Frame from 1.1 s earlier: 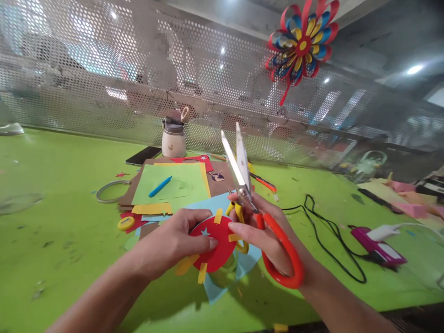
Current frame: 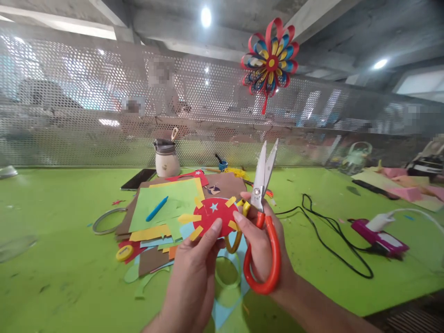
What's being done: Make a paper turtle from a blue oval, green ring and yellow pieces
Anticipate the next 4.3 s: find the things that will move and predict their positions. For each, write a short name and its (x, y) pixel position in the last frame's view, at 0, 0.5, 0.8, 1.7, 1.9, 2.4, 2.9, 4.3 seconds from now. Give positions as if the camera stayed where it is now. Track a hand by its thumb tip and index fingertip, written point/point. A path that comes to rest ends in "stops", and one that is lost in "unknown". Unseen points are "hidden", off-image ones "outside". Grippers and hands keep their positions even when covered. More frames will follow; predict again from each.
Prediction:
red paper disc with yellow tabs and a star: (214, 216) (192, 213) (185, 211) (190, 213) (189, 213) (188, 215) (188, 214) (184, 216)
scissors with red and yellow handles: (257, 197) (239, 223) (228, 238) (224, 243) (223, 242) stops
left hand: (223, 221)/(223, 221) (199, 212)/(197, 209) (193, 211)/(188, 206) (198, 216)/(191, 207) (198, 215)/(189, 205) (197, 216)/(194, 209) (197, 213)/(196, 210) (193, 212)/(194, 211)
right hand: (238, 212)/(243, 197) (230, 231)/(228, 222) (219, 262)/(214, 237) (221, 267)/(209, 247) (221, 267)/(208, 248) (224, 264)/(208, 252) (224, 265)/(206, 253) (219, 260)/(206, 253)

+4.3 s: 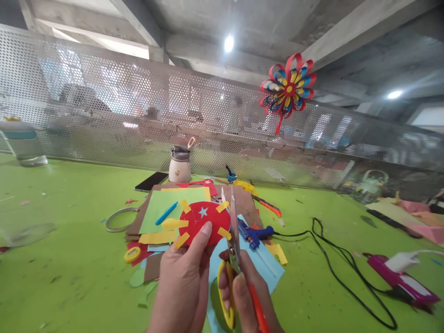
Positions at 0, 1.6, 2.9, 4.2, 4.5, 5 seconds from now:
left hand: (213, 220)/(214, 220) (209, 219)/(208, 217) (216, 224)/(214, 230) (213, 224)/(213, 224) stops
right hand: (235, 274)/(219, 266) (236, 276)/(219, 268) (239, 277)/(220, 272) (238, 279)/(221, 273) (238, 279)/(221, 275) (237, 283)/(221, 275)

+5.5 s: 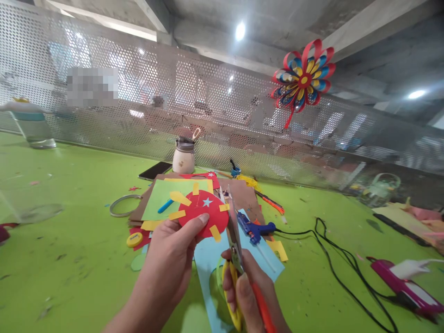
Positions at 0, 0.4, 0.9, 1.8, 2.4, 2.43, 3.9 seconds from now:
red paper disc with yellow tabs and a star: (203, 214) (200, 210) (208, 215) (228, 240) (235, 236) (235, 236) (211, 204)
scissors with red and yellow handles: (237, 255) (236, 255) (259, 236) (282, 214) (270, 215) (271, 216) (257, 273)
left hand: (215, 214)/(212, 217) (209, 209)/(208, 213) (216, 216)/(214, 218) (236, 241)/(234, 248) (242, 243)/(235, 255) (243, 242)/(234, 257) (222, 220)/(222, 225)
right hand: (239, 273)/(220, 264) (243, 271)/(220, 261) (249, 246)/(243, 238) (267, 231)/(265, 218) (253, 238)/(255, 215) (253, 238)/(255, 215) (259, 309)/(241, 283)

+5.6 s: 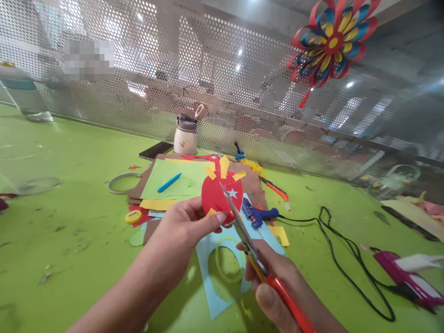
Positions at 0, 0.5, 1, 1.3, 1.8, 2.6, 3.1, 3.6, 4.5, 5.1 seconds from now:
red paper disc with yellow tabs and a star: (222, 197) (222, 197) (217, 194) (200, 184) (218, 189) (220, 191) (223, 193) (221, 191) (221, 193) (224, 196)
scissors with red and yellow handles: (254, 256) (254, 257) (254, 258) (257, 259) (256, 236) (256, 242) (258, 245) (259, 237) (256, 232) (253, 237)
left hand: (233, 215)/(235, 212) (230, 213)/(235, 210) (228, 209)/(229, 212) (215, 197)/(214, 198) (230, 209)/(232, 209) (228, 210)/(233, 208) (231, 211)/(236, 209) (229, 208)/(231, 211) (229, 209)/(235, 210) (236, 212)/(240, 215)
right hand: (256, 286)/(239, 269) (256, 287)/(243, 279) (257, 288)/(238, 272) (259, 285)/(241, 264) (265, 255)/(237, 237) (268, 274)/(236, 243) (274, 273)/(238, 249) (270, 256)/(243, 242) (267, 252)/(239, 238) (266, 257)/(236, 240)

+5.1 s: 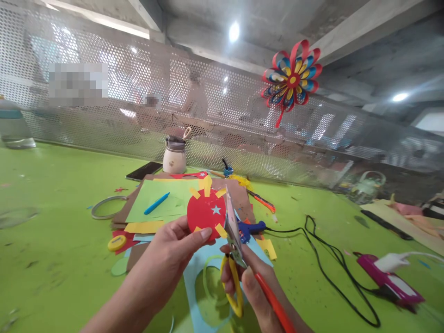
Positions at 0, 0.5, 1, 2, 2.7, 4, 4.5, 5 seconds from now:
red paper disc with yellow tabs and a star: (207, 214) (210, 219) (230, 240) (223, 249) (198, 217) (201, 220) stops
scissors with red and yellow handles: (236, 252) (251, 231) (267, 212) (257, 213) (238, 256) (236, 257) stops
left hand: (217, 228)/(221, 231) (222, 233)/(228, 228) (239, 257)/(241, 256) (235, 251)/(233, 255) (207, 218)/(197, 237) (212, 219)/(212, 225) (210, 221)/(213, 225) (211, 220)/(215, 222)
right hand: (244, 269)/(222, 257) (249, 242)/(237, 232) (243, 234)/(256, 203) (238, 240)/(239, 213) (250, 295)/(216, 256) (245, 289)/(217, 263) (243, 288)/(216, 265) (242, 285)/(216, 267)

